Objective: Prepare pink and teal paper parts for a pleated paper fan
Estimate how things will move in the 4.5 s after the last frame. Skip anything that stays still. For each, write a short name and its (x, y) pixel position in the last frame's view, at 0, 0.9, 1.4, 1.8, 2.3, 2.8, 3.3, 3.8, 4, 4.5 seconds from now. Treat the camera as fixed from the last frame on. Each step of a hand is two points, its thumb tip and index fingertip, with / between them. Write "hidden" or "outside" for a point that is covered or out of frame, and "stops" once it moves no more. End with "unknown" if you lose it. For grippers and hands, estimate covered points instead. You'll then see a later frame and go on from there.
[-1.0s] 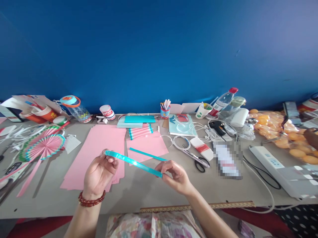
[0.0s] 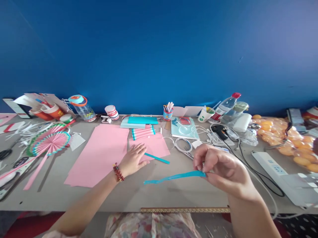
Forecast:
teal paper strip: (175, 177) (163, 162) (160, 158) (154, 154) (154, 154) (153, 154) stops
teal paper strip: (154, 157) (159, 182) stops
small pink paper sheet: (150, 147) (156, 171) stops
left hand: (148, 162)/(149, 150) (143, 167)/(140, 163) (133, 161)/(132, 161) (131, 156)/(130, 156) (134, 157)/(134, 159) stops
right hand: (204, 172)/(207, 175) (189, 158)/(194, 158) (185, 159)/(188, 158) (178, 152)/(180, 154) (175, 152)/(175, 154) (173, 151)/(173, 153) stops

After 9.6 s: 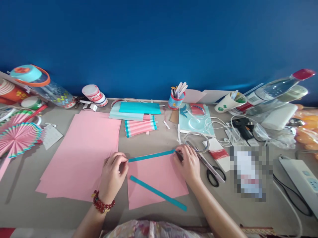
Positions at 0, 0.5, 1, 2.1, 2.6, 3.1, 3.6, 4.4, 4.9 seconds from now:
teal paper strip: (152, 156) (153, 181) (160, 211) outside outside stops
teal paper strip: (158, 193) (158, 193) (158, 193) (158, 193) (158, 193) (158, 193) (157, 193) (161, 213) (161, 226)
left hand: (125, 162)/(127, 163) (122, 162)/(125, 158) (154, 189)/(155, 162) (149, 186)/(150, 161) (135, 181)/(131, 160) (132, 182)/(135, 168) (132, 181)/(133, 183) (128, 186)/(131, 187) (129, 193)/(131, 193)
right hand: (177, 153)/(176, 154) (177, 153)/(175, 154) (178, 154)/(175, 155) (162, 172)/(163, 155) (168, 169)/(172, 152) (173, 184)/(170, 176) (177, 201)/(172, 199) (181, 203)/(182, 200) (186, 200)/(183, 194)

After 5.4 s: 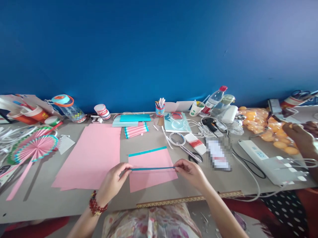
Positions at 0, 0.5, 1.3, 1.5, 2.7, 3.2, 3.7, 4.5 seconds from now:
thin roll of double-sided tape: (177, 139) (177, 139) (177, 139) (177, 139) (169, 155) (170, 164) (188, 170) (177, 166)
left hand: (130, 170)/(132, 170) (128, 169)/(134, 164) (133, 183)/(137, 180) (130, 179)/(135, 178) (152, 158)/(151, 160) (146, 168)/(145, 174) (126, 172)/(127, 176) (130, 179)/(131, 182)
right hand: (176, 168)/(175, 169) (173, 166)/(170, 167) (178, 146)/(176, 145) (177, 142)/(176, 144) (173, 170)/(169, 169) (168, 170)/(168, 171) (177, 169)/(179, 173) (172, 172)/(170, 174)

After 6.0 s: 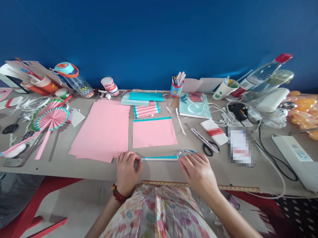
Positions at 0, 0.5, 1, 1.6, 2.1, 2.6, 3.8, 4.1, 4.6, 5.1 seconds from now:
teal paper strip: (161, 157) (161, 157) (161, 157) (161, 157) (161, 157) (161, 157) (161, 157) (161, 157) (169, 142) (170, 152)
thin roll of double-sided tape: (188, 155) (188, 155) (188, 154) (188, 154) (187, 154) (188, 154) (187, 153) (187, 154) (189, 147) (187, 152)
left hand: (138, 160)/(139, 161) (138, 160)/(139, 160) (138, 160)/(139, 161) (138, 159)/(139, 161) (138, 159)/(139, 161) (138, 160)/(139, 161) (139, 162)/(140, 160) (141, 160)/(142, 157) (142, 159)/(144, 155) (172, 178)/(175, 158)

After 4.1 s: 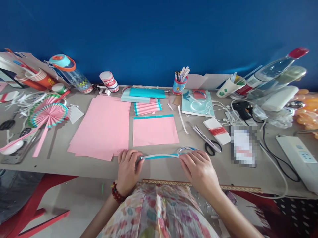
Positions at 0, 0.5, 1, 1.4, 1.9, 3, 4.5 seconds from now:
teal paper strip: (162, 157) (171, 142) (172, 153) (173, 155) (169, 162) stops
thin roll of double-sided tape: (189, 153) (192, 147) (191, 153) (194, 158) (190, 161) (193, 164) (196, 158)
left hand: (141, 159)/(143, 156) (143, 158)/(144, 154) (173, 178)/(176, 157) (172, 182)/(168, 155) (147, 159)/(150, 158) (160, 154)/(160, 158) (140, 144)/(141, 144)
right hand: (184, 158)/(181, 160) (187, 156)/(184, 160) (190, 165)/(185, 169) (199, 177)/(195, 184) (199, 174)/(201, 182) (207, 180)/(208, 190) (194, 168)/(189, 169)

